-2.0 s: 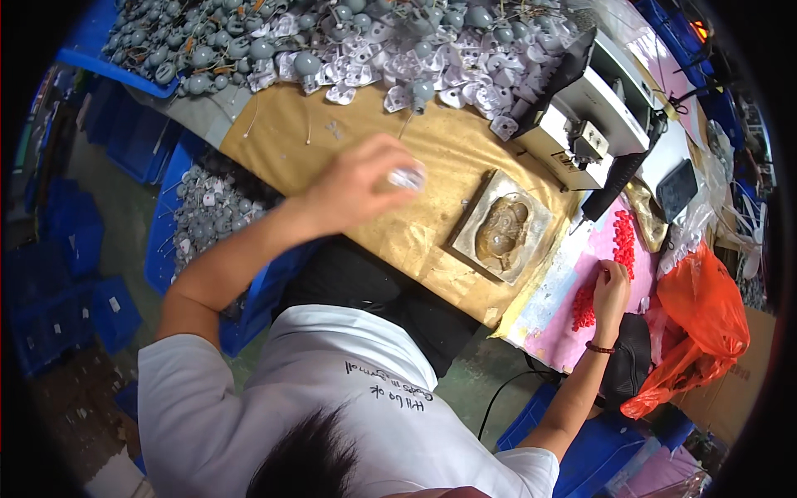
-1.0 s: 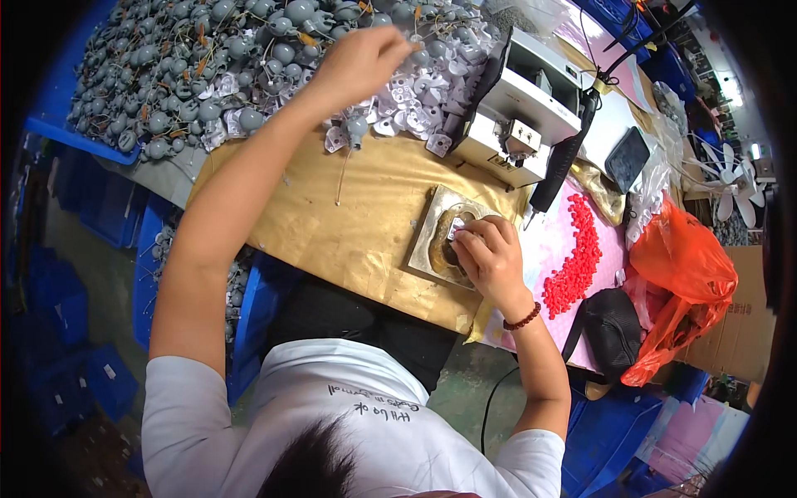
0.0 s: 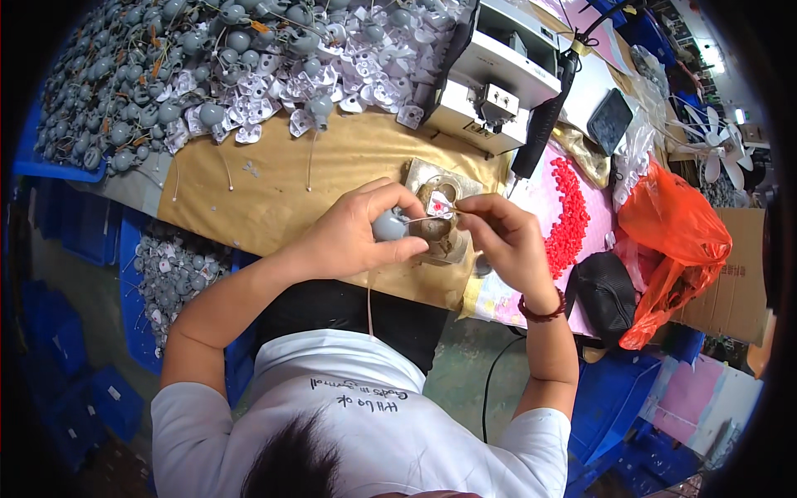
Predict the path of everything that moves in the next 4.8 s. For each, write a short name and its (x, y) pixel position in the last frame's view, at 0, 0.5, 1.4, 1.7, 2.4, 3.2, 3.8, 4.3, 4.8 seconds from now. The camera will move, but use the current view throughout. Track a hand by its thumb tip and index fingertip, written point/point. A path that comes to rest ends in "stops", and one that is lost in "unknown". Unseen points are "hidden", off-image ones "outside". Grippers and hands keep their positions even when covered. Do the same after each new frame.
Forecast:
black electric screwdriver: (544, 118) (544, 118) (544, 118) (544, 118) (544, 118) (544, 118) (567, 118) (537, 74) (579, 132)
grey balls on cord: (391, 225) (401, 232) (476, 226) (481, 225) (501, 190) (449, 191) stops
left hand: (414, 248)/(418, 219) (411, 241)/(411, 223) (417, 235)/(442, 207) (417, 230)/(440, 207) (417, 231)/(441, 210) (425, 220)/(438, 198) (434, 211)/(447, 189) (434, 214)/(446, 190) (435, 211)/(440, 191)
right hand: (464, 221)/(459, 211) (452, 231)/(441, 210) (486, 229)/(478, 206) (481, 237)/(487, 211) (503, 185)/(499, 175) (443, 206)/(466, 171) (552, 110)/(574, 109) (505, 49)/(516, 52) (485, 144)/(512, 129)

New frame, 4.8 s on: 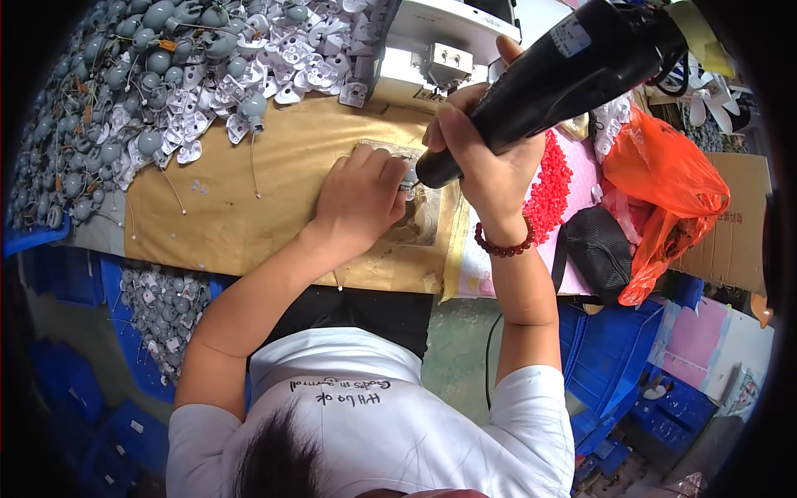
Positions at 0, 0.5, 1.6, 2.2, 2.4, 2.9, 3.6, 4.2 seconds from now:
black electric screwdriver: (548, 87) (545, 131) (517, 78) stops
grey balls on cord: (408, 176) (404, 182) (414, 189) (259, 298) hidden hidden hidden hidden
white plastic plate: hidden hidden hidden hidden hidden hidden (225, 164) (406, 193)
left hand: (396, 194)/(398, 172) (393, 196)/(396, 179) (403, 202)/(407, 176) (253, 316)/(262, 293) (159, 288)/(161, 275) (259, 271)/(266, 259) (239, 177)/(239, 165) (401, 200)/(401, 181)
right hand: (432, 116)/(464, 93) (410, 157)/(431, 126) (431, 170)/(434, 161) (424, 161)/(411, 162) (459, 163)/(448, 159) (541, 162)/(540, 150) (542, 156)/(543, 148) (465, 186)/(465, 177)

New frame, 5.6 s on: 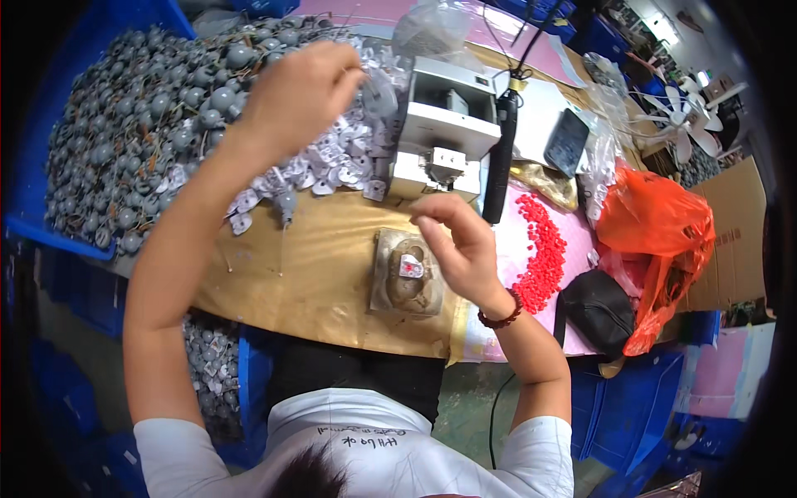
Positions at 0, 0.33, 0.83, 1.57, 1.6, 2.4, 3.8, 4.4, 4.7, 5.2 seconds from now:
black electric screwdriver: (501, 159) (501, 159) (501, 159) (501, 159) (501, 159) (501, 159) (561, 156) (494, 140) (506, 177) (513, 187)
grey balls on cord: (377, 92) (392, 208) (370, 280) hidden hidden (461, 246) (413, 251) stops
left hand: (352, 76)/(348, 70) (394, 275)/(396, 238) (385, 302)/(385, 273) (386, 291)/(403, 265) (389, 290)/(409, 265) (393, 284)/(407, 266) (404, 271)/(409, 252) stops
right hand: (418, 225)/(415, 212) (410, 227)/(395, 198) (431, 282)/(423, 273) (425, 294)/(415, 272) (427, 292)/(416, 272) (462, 255)/(453, 236) (521, 146)/(562, 109) (444, 154)/(469, 114) (432, 210)/(468, 150) (420, 224)/(457, 165)

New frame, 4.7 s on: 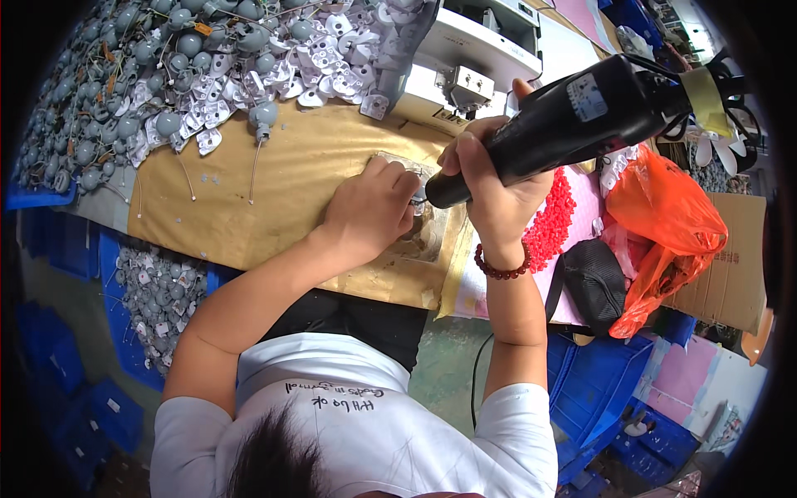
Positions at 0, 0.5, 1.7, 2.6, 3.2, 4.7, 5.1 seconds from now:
black electric screwdriver: (560, 124) (564, 139) (561, 134) (528, 104) stops
left hand: (404, 209)/(410, 186) (402, 208)/(413, 181) (405, 219)/(417, 193) (135, 260)/(134, 245) (278, 160)/(281, 143) (396, 129)/(394, 98) outside
right hand: (460, 142)/(518, 78) (441, 157)/(500, 93) (546, 144)/(557, 133) (503, 175)/(493, 172) (540, 189)/(538, 179) (417, 217)/(414, 210) (419, 216)/(424, 197)

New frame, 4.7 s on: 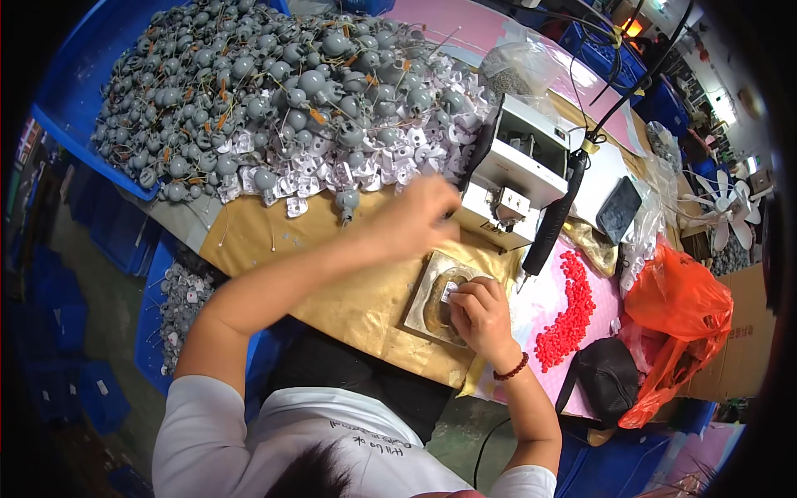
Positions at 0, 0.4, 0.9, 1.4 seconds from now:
grey balls on cord: hidden (416, 64) (399, 104) (395, 203)
left hand: (452, 233)/(453, 208) (409, 69)/(398, 66) (389, 80)/(383, 85) (402, 260)/(403, 242)
right hand: (457, 306)/(456, 300) (458, 306)/(465, 290) (461, 260)/(461, 249) (414, 217)/(408, 198)

